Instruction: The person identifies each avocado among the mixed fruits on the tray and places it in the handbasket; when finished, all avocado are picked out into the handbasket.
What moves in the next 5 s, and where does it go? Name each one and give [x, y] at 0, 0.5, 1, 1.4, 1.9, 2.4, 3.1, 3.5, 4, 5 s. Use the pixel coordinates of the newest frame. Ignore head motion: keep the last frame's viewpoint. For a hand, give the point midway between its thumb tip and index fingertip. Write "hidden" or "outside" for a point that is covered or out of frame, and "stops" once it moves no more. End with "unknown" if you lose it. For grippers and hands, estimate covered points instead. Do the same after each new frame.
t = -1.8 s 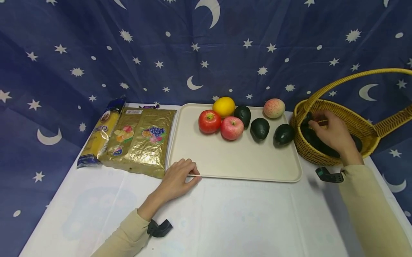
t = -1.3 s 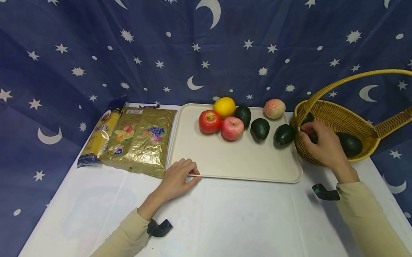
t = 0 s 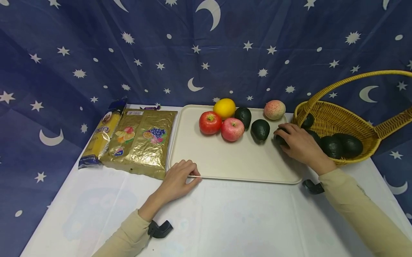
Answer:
dark green avocado: [282, 137] [282, 136] [289, 131] [294, 129] [304, 128] [312, 126] [329, 121] [326, 124] [325, 125] [322, 127]
right hand: [278, 140] [279, 133] [290, 125] [301, 121] [311, 119] [322, 118] [337, 109] [331, 112] [330, 116] [325, 121]

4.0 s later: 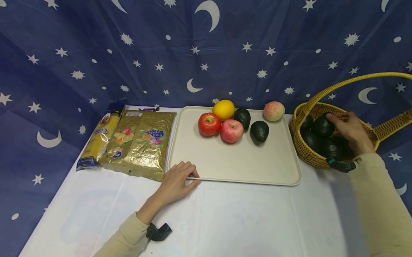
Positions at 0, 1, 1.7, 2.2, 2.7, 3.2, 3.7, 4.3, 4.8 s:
dark green avocado: [259, 132] [259, 132] [259, 132] [259, 132] [259, 132] [259, 132] [260, 131] [260, 135] [269, 136]
right hand: [329, 117] [324, 123] [326, 118] [314, 121] [296, 124] [270, 127] [258, 127] [258, 131] [266, 133]

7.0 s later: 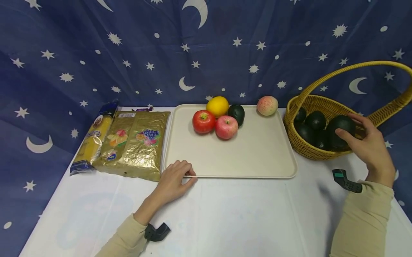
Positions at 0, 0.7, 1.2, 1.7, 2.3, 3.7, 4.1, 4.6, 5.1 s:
dark green avocado: [341, 131] [349, 136] [347, 131] [341, 127] [339, 125] [334, 118] stops
right hand: [342, 121] [354, 129] [350, 128] [345, 127] [344, 126] [341, 128] [342, 121] [328, 115] [289, 115]

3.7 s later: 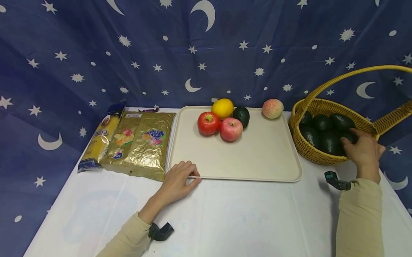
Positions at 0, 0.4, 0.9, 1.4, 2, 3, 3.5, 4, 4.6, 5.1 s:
dark green avocado: [241, 117] [241, 117] [241, 117] [241, 117] [241, 117] [241, 116] [244, 115] [251, 115] [260, 121] [273, 128]
right hand: [348, 132] [349, 125] [335, 119] [294, 118] [258, 118] [243, 113] [246, 110] [253, 109] [261, 116] [274, 124]

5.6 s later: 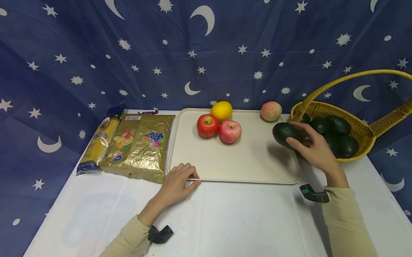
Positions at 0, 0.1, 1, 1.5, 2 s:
dark green avocado: [286, 135] [290, 136] [323, 141] [324, 146] hidden
right hand: [288, 131] [292, 132] [324, 135] [321, 140] unknown

